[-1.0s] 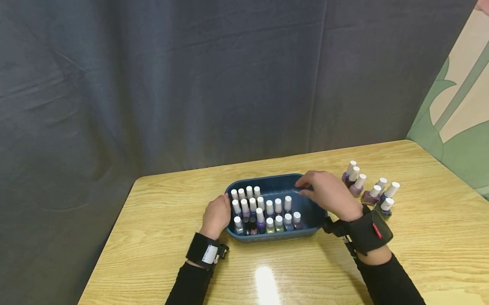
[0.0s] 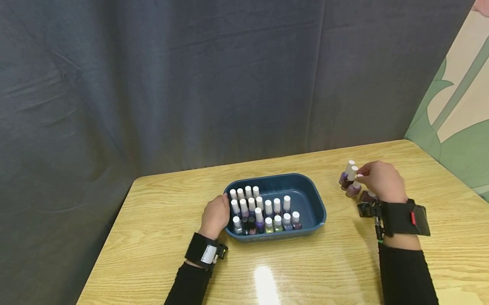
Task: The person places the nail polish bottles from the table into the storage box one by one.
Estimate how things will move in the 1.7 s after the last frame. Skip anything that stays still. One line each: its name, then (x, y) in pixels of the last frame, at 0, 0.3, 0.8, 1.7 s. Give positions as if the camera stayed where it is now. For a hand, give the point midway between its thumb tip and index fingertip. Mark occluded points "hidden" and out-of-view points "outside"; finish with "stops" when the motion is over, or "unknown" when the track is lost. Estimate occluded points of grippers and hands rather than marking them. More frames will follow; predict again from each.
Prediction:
mauve nail polish bottle: (355, 187) (355, 189) (356, 188) (333, 173)
right hand: (363, 178) (365, 176) (364, 181) (344, 164)

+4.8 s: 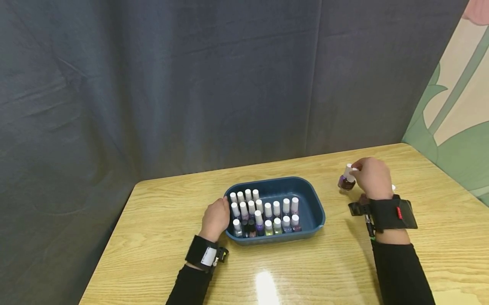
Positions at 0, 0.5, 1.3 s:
dark red nail polish bottle: (350, 180) (332, 173) (306, 197)
right hand: (358, 170) (342, 163) (311, 190)

